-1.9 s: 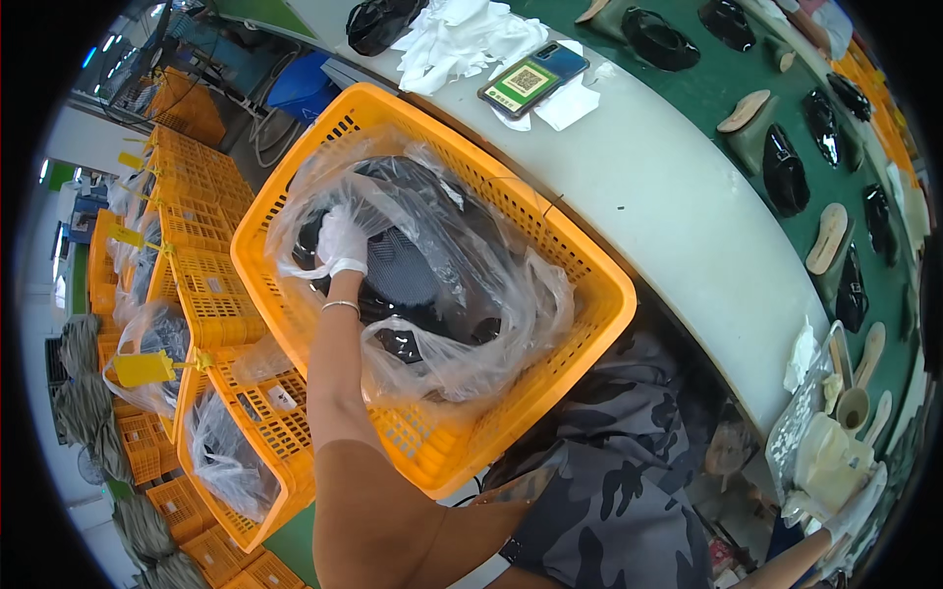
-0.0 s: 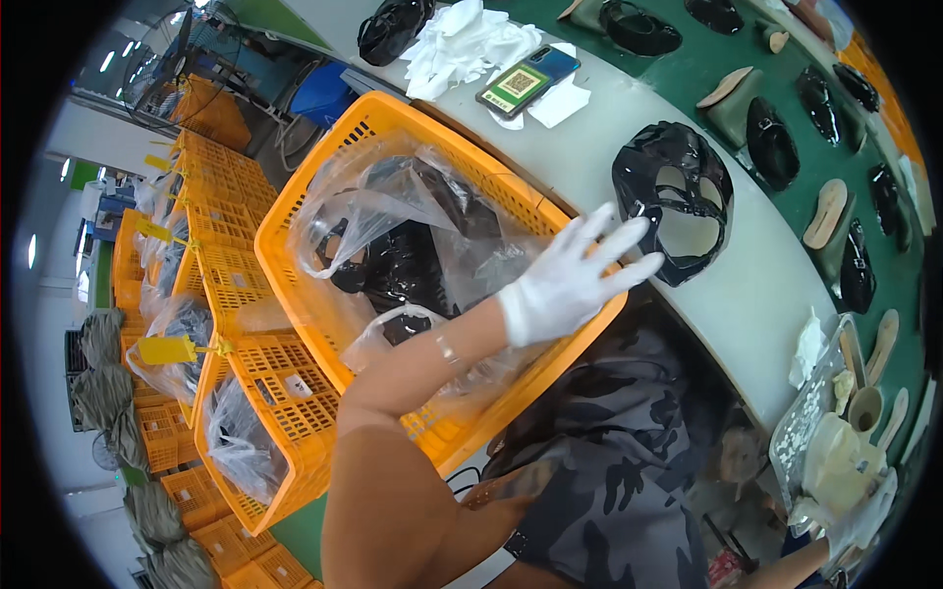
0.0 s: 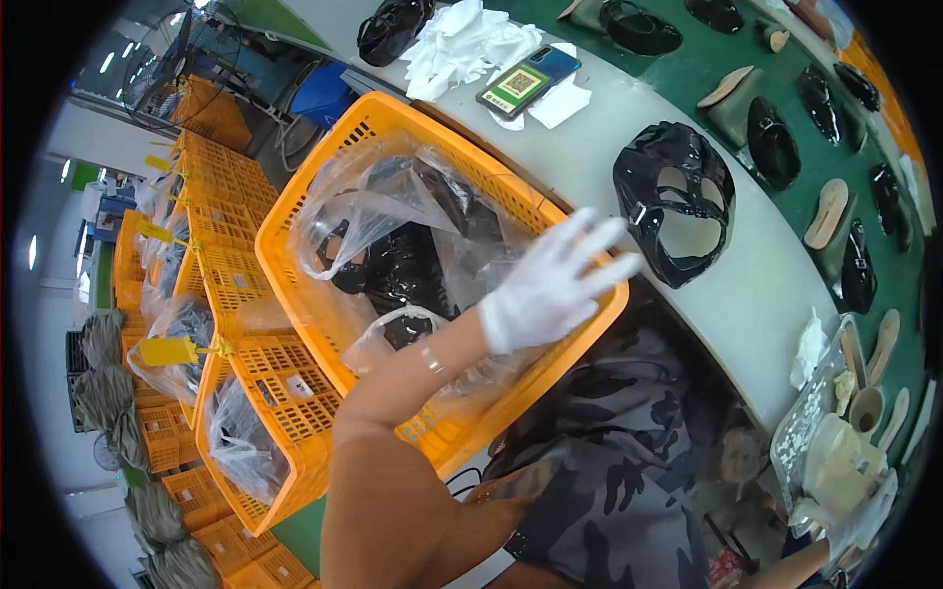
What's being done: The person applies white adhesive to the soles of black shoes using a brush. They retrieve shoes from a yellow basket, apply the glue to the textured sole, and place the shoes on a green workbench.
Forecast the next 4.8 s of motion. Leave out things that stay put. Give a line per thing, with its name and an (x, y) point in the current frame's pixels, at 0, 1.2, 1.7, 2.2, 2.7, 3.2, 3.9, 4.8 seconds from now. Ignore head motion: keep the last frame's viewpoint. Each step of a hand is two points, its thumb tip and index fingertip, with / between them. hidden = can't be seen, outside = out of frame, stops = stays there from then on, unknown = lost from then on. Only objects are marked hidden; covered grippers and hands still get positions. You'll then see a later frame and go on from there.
black patent shoe upper: (673, 202) (673, 202) (694, 192) (660, 139) (665, 157) stops
black patent shoe upper: hidden (653, 173) (753, 299) (753, 299) (757, 304) (770, 260) (764, 420) (752, 433)
wooden-handled glue brush: hidden (861, 464) (867, 469) (864, 469) (864, 469) (841, 467) (862, 498) (864, 487)
left hand: (581, 285)/(616, 257) (586, 328)/(595, 257) (713, 290)/(744, 272) (636, 199)/(666, 160) (746, 291)/(783, 288) (770, 271)/(782, 253) (785, 416)/(787, 414) (772, 439)/(765, 430)
right hand: (888, 481)/(893, 468) (884, 465)/(881, 463) (880, 464)/(877, 465) (881, 468)/(878, 467) (884, 472)/(881, 469) (837, 470)/(846, 466) (861, 505)/(863, 489) (866, 484)/(865, 475)

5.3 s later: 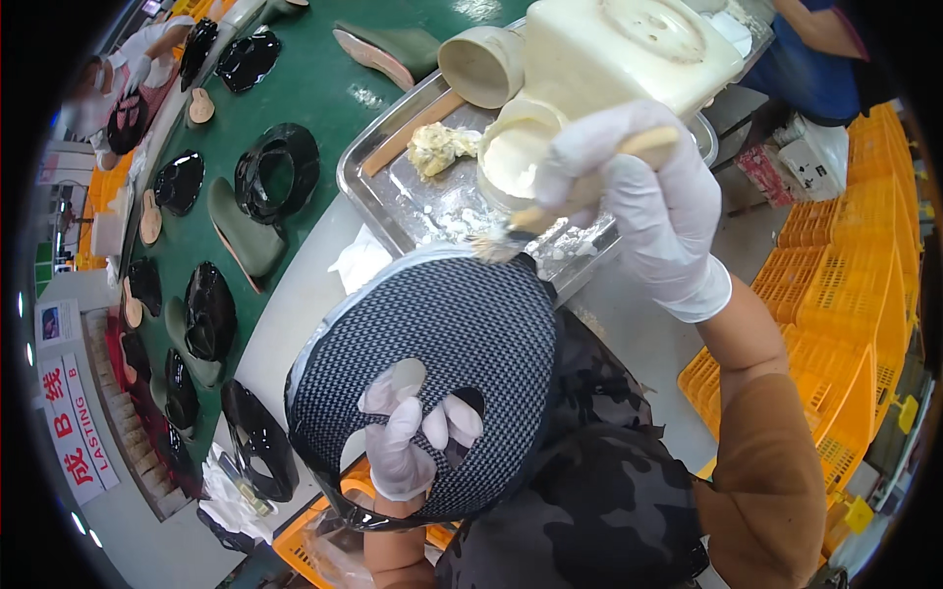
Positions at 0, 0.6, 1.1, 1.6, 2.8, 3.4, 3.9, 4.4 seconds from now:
black patent shoe upper: (424, 383) (412, 373) (397, 355) (420, 367) (373, 389) (338, 435) (351, 373) (331, 407)
wooden-handled glue brush: (578, 196) (604, 181) (632, 246) (619, 245) (601, 408) (586, 365) (608, 92) (551, 60)
left hand: (407, 406)/(427, 375) (425, 425)/(407, 402) (407, 412)/(352, 369) (425, 393)/(390, 358) (416, 366)/(369, 316) (380, 400)/(332, 385) (351, 400)/(336, 354) (329, 429)/(322, 395)
right hand: (624, 171)/(569, 146) (703, 159)/(615, 107) (715, 203)/(661, 181) (641, 201)/(620, 181) (600, 422)/(589, 368) (575, 385)/(595, 334) (650, 11)/(622, 4) outside

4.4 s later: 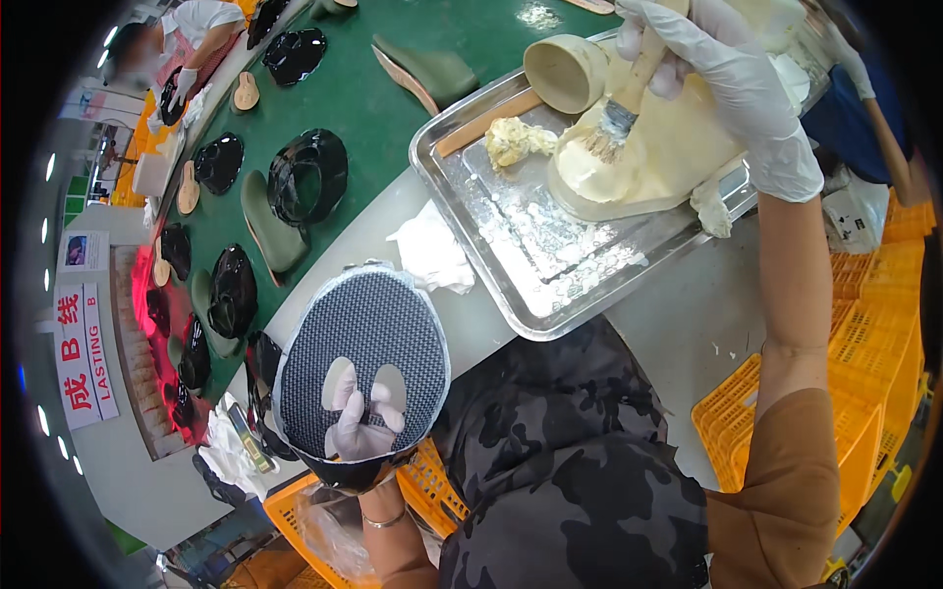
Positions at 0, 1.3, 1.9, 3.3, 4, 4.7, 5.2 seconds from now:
black patent shoe upper: (361, 375) (403, 53) (459, 61) (439, 69) (439, 69) (439, 69) (390, 65)
black patent shoe upper: hidden hidden hidden (251, 437) (326, 375) (341, 366) (351, 367)
wooden-handled glue brush: (634, 81) (649, 83) (651, 92) (626, 84) (666, 192) hidden hidden
left hand: (353, 397)/(352, 363) (386, 50)/(395, 36) (423, 59)/(429, 32) (237, 460)/(210, 446) (322, 395)/(314, 361) (335, 387)/(331, 356) (349, 394)/(342, 364)
right hand: (638, 0)/(634, 11) (642, 64)/(633, 53) (644, 63)/(638, 54) (645, 15)/(635, 24) (714, 197)/(714, 178) (475, 115)/(472, 102) (415, 72)/(421, 63)

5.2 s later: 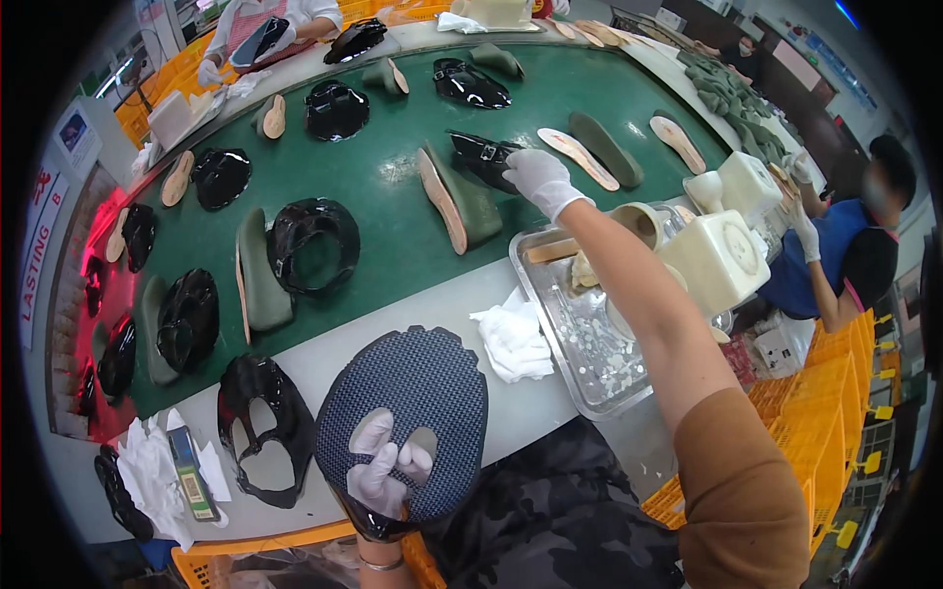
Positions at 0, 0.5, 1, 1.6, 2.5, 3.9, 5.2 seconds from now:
black patent shoe upper: (402, 427) (386, 424) (449, 427) (556, 430) (608, 453) (556, 410) (493, 391)
wooden-handled glue brush: hidden (688, 323) (671, 316) (663, 295) (637, 376) (704, 332) (665, 372)
left hand: (394, 456)/(390, 422) (374, 448)/(372, 415) (432, 453)/(436, 414) (537, 444)/(549, 408) (596, 422)/(597, 420) (554, 434)/(528, 390) (483, 422)/(445, 394)
right hand: (509, 179)/(513, 173) (653, 193)/(646, 176) (707, 324)/(716, 308) (678, 309)/(681, 294) (678, 340)/(679, 321) (750, 320)/(727, 306) (693, 338)/(697, 326)

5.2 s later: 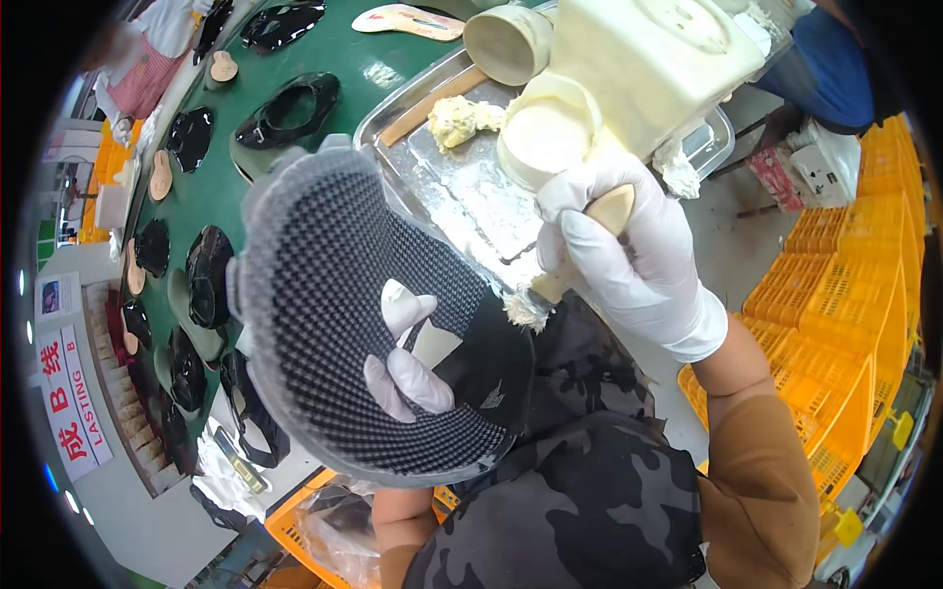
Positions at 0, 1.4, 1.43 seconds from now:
black patent shoe upper: (376, 321) (401, 364) (398, 369)
wooden-handled glue brush: (570, 258) (573, 388) (572, 381)
left hand: (366, 361)/(325, 344) (332, 403)/(336, 311) (335, 404)/(339, 312)
right hand: (561, 213)/(557, 190) (583, 397)/(590, 334) (578, 383)/(588, 326)

